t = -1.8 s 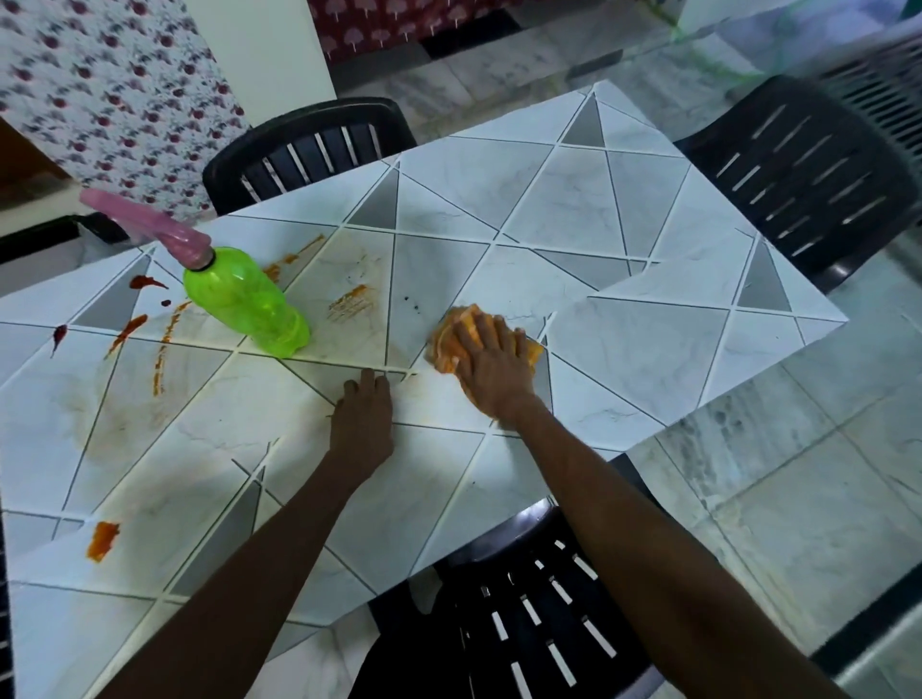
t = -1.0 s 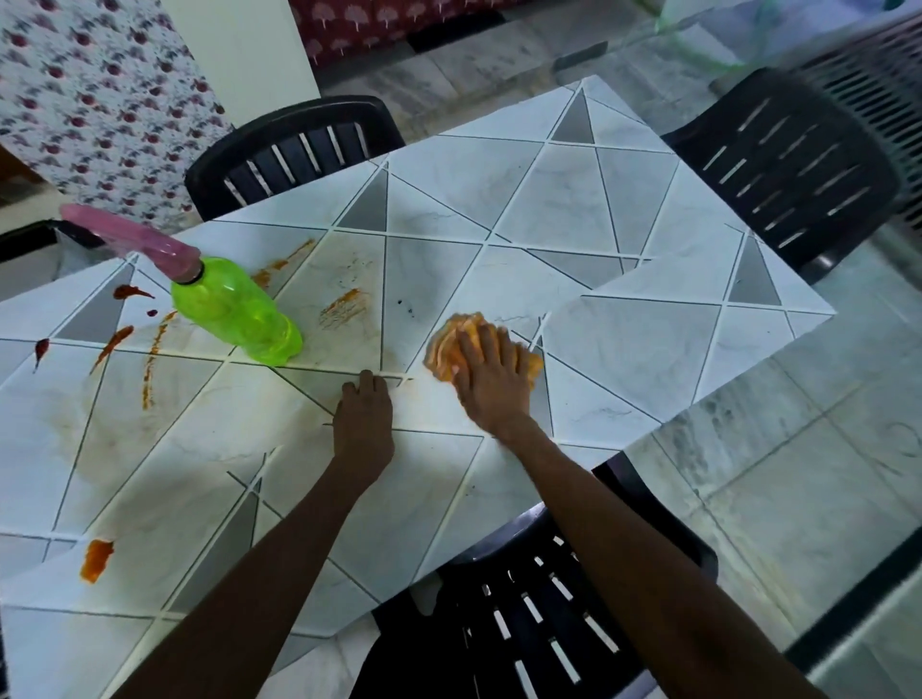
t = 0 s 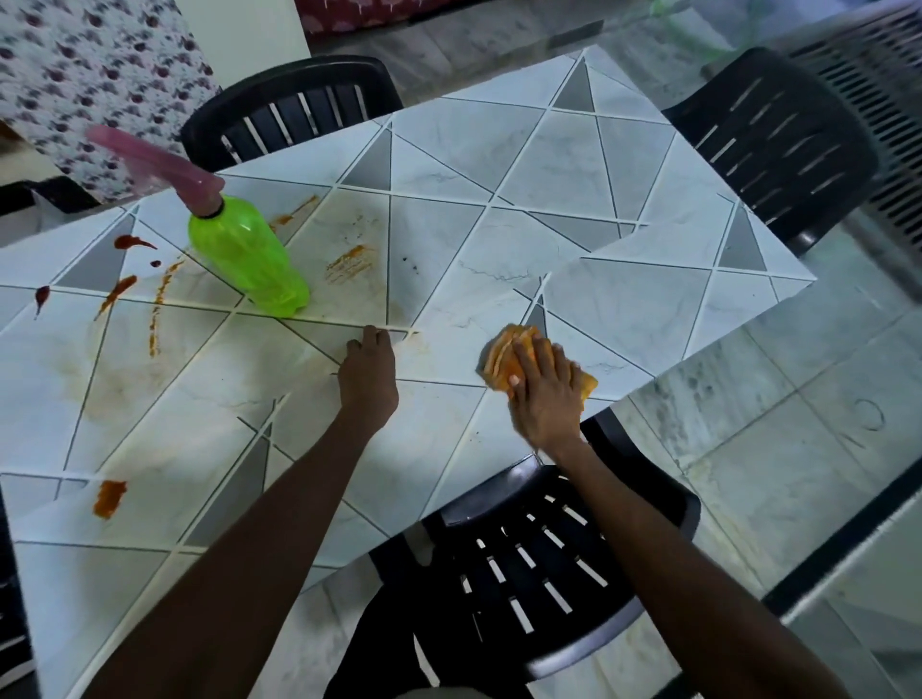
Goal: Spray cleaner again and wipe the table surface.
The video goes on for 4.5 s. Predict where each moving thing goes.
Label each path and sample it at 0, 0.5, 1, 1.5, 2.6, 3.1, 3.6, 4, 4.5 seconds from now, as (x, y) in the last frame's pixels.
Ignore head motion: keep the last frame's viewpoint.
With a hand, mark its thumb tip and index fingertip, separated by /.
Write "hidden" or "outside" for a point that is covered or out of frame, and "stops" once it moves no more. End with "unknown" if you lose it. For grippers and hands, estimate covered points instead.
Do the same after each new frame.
orange cleaning cloth: (530, 365) (517, 439) (521, 357) (551, 323) stops
green spray bottle with pink nozzle: (239, 249) (239, 249) (239, 249) (239, 249) (218, 249) (227, 240) (346, 309) (324, 314) (203, 356)
left hand: (383, 388)/(377, 346) (384, 396)/(378, 354) (451, 340)/(456, 340) (463, 333)/(468, 328) (217, 364)/(181, 318) (225, 364)/(194, 285) (229, 365)/(207, 280) (223, 362)/(199, 280) (119, 406)/(60, 341)
right hand: (517, 375)/(522, 346) (512, 447)/(500, 422) (560, 316)/(515, 328) (569, 317)/(584, 313) (143, 221)/(167, 176) (150, 139)/(144, 110) (276, 203)/(298, 209) (279, 193)/(284, 198) (88, 236)/(90, 260)

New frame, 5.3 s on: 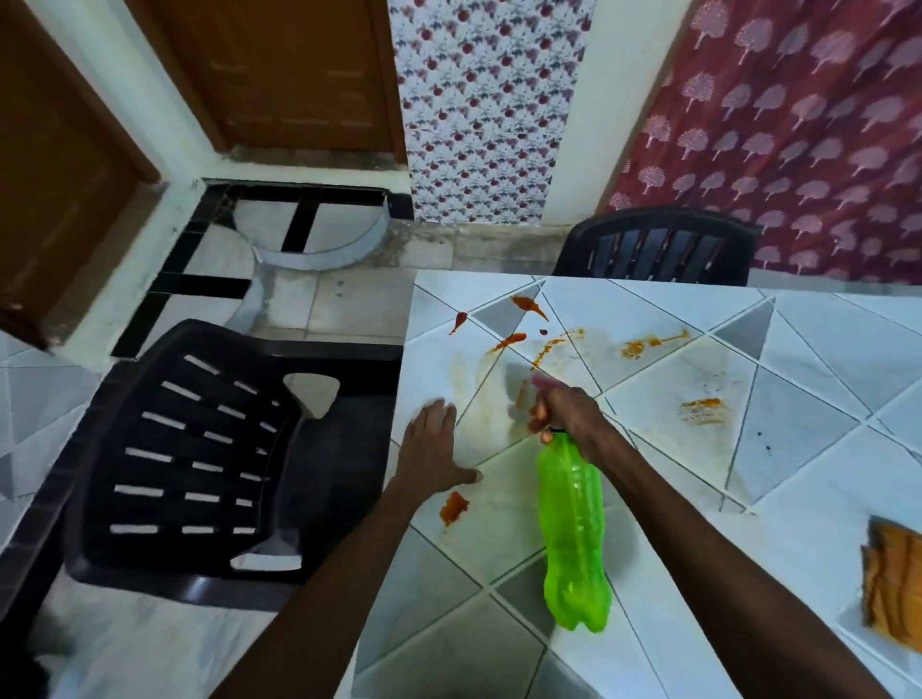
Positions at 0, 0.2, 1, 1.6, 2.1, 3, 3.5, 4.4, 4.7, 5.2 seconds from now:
green spray bottle with pink nozzle: (571, 509) (620, 523) (662, 597) (556, 633) (553, 697) outside outside outside outside outside
left hand: (485, 474)/(449, 404) (523, 481)/(499, 408) (545, 516)/(527, 433) (468, 571)/(425, 483) (451, 618)/(404, 526) (598, 656)/(570, 571) (598, 674)/(565, 602) outside/(357, 635) outside/(402, 617) outside/(562, 610)
right hand: (542, 404)/(528, 397) (626, 418)/(613, 401) (683, 487)/(666, 479) (533, 517)/(518, 522) (518, 595)/(497, 593) outside/(811, 641) outside outside outside outside

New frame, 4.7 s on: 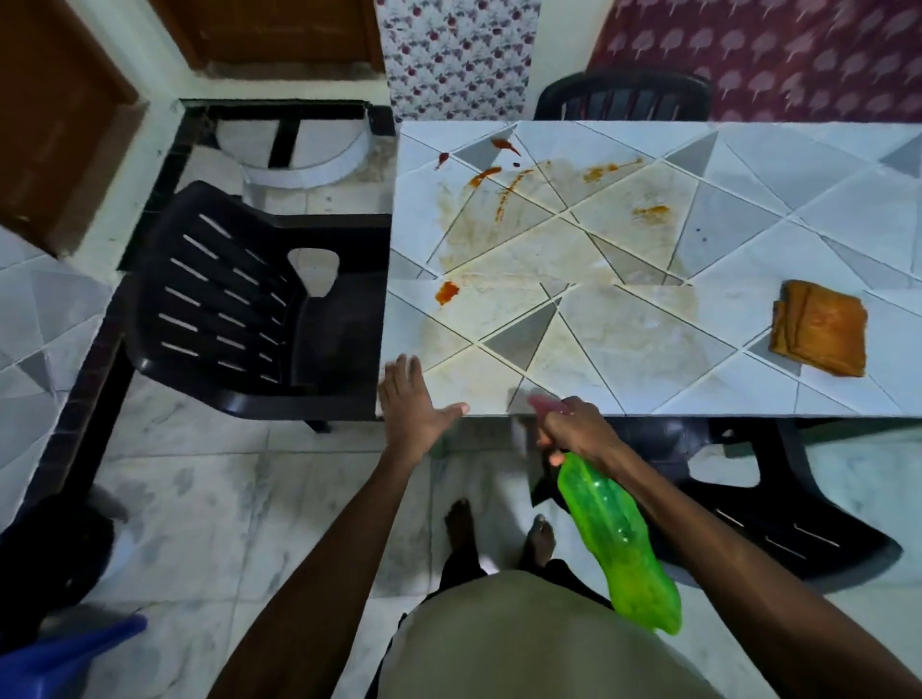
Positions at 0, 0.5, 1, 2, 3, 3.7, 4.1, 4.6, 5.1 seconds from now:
orange cleaning cloth: (820, 329) (820, 329) (820, 329) (820, 329) (820, 329) (814, 320) (740, 287) (668, 233) (670, 127)
green spray bottle with pink nozzle: (608, 525) (721, 567) (736, 484) (902, 301) outside outside stops
left hand: (467, 405)/(410, 358) (567, 417)/(535, 352) (580, 419)/(546, 351) (713, 350)/(709, 322) (758, 360)/(748, 318) (720, 348)/(712, 328) (619, 293)/(629, 296) (589, 240)/(576, 213) (591, 214)/(578, 185)
right hand: (548, 431)/(535, 424) (737, 443)/(719, 456) (781, 382)/(749, 357) outside outside (837, 320)/(839, 325) (769, 287)/(774, 276) (684, 227)/(691, 210) (686, 124)/(692, 105)

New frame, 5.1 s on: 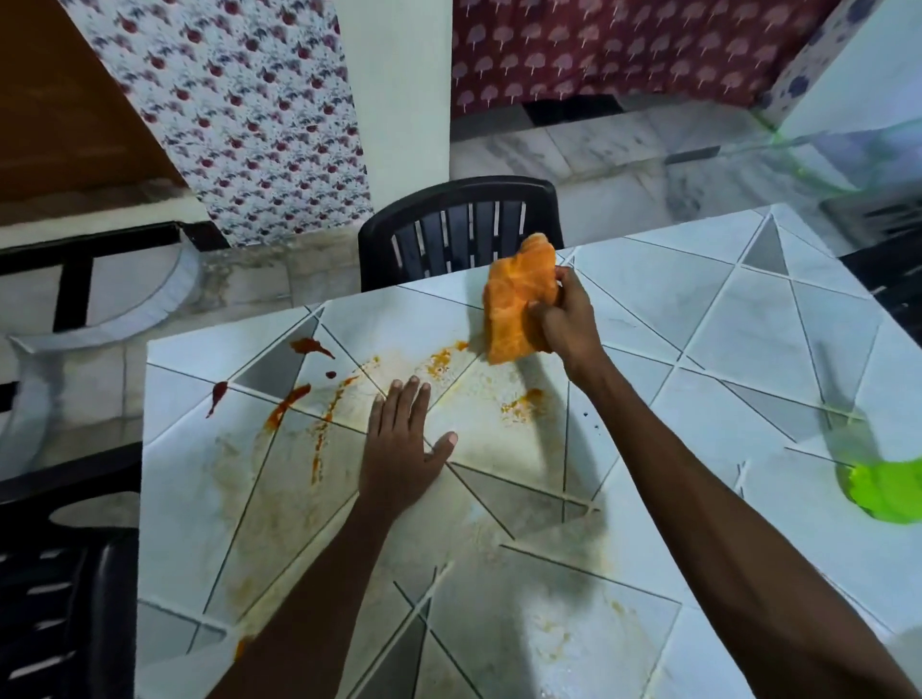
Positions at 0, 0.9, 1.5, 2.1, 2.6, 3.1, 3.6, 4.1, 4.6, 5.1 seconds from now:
orange cleaning cloth: (520, 301) (512, 316) (505, 303) (515, 325) (528, 310) (528, 340) (535, 404) (591, 430) (557, 374) (539, 405)
right hand: (538, 310)/(538, 281) (478, 323)/(492, 285) (470, 305)/(484, 269) (485, 325)/(500, 287) (502, 313)/(511, 279) (501, 345)/(506, 309) (501, 410)/(511, 365) (562, 433)/(576, 389) (532, 383)/(541, 347) (512, 418)/(517, 378)

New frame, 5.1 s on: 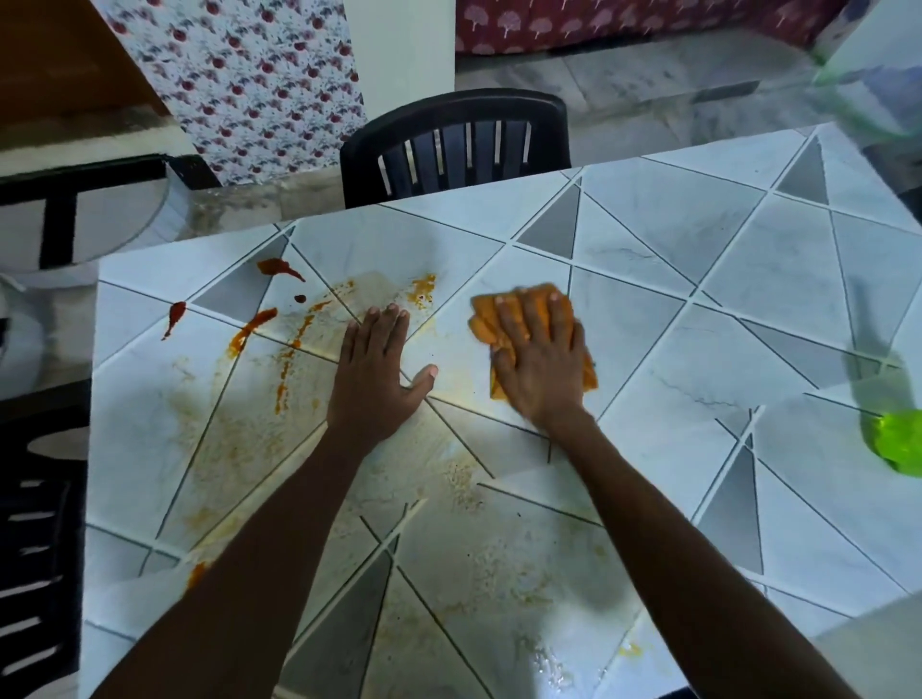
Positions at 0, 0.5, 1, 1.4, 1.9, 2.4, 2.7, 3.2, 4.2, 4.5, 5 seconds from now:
orange cleaning cloth: (532, 342) (553, 477) (661, 519) (638, 397) (577, 509) (713, 603) (522, 571) (552, 624) (498, 400) (484, 452) (483, 364)
left hand: (429, 366)/(400, 317) (432, 369)/(400, 322) (460, 429)/(412, 373) (462, 428)/(415, 370) (463, 431)/(413, 372) (461, 525)/(401, 451) (444, 556)/(385, 483) (434, 569)/(375, 495) (361, 447)/(331, 391) stops
right hand: (499, 350)/(507, 308) (509, 486)/(522, 429) (619, 527)/(643, 469) (607, 409)/(616, 363) (536, 521)/(541, 464) (668, 595)/(688, 536) (479, 591)/(485, 527) (510, 640)/(515, 569) (454, 407)/(475, 358) (448, 461)/(465, 405) (442, 365)/(471, 322)

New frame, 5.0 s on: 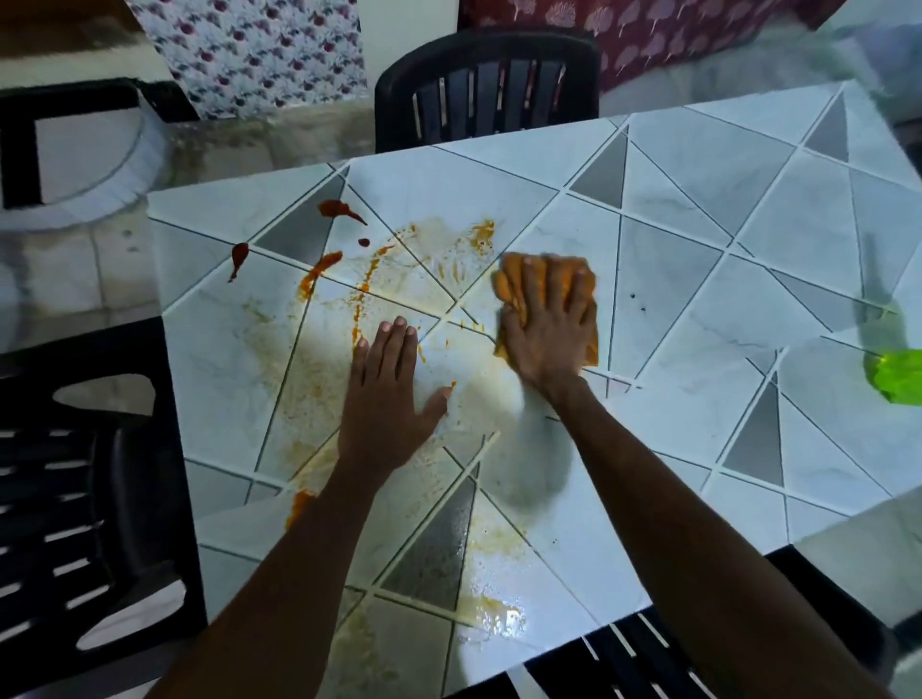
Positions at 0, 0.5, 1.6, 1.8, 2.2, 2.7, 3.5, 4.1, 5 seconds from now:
orange cleaning cloth: (547, 308) (567, 331) (480, 261) (538, 316) (490, 278) (524, 254) (467, 259) (407, 268) (398, 219)
left hand: (443, 387)/(404, 332) (437, 343)/(406, 299) (409, 323)/(382, 275) (410, 321)/(383, 275) (411, 324)/(382, 281) (405, 333)/(383, 281) (351, 335)/(333, 299) (305, 349)/(245, 306) (303, 352)/(246, 305)
right hand: (509, 309)/(534, 268) (530, 338)/(544, 293) (451, 271)/(455, 227) (512, 334)/(510, 289) (456, 288)/(464, 244) (491, 257)/(504, 215) (440, 278)/(436, 235) (385, 289)/(374, 243) (358, 225)/(368, 179)

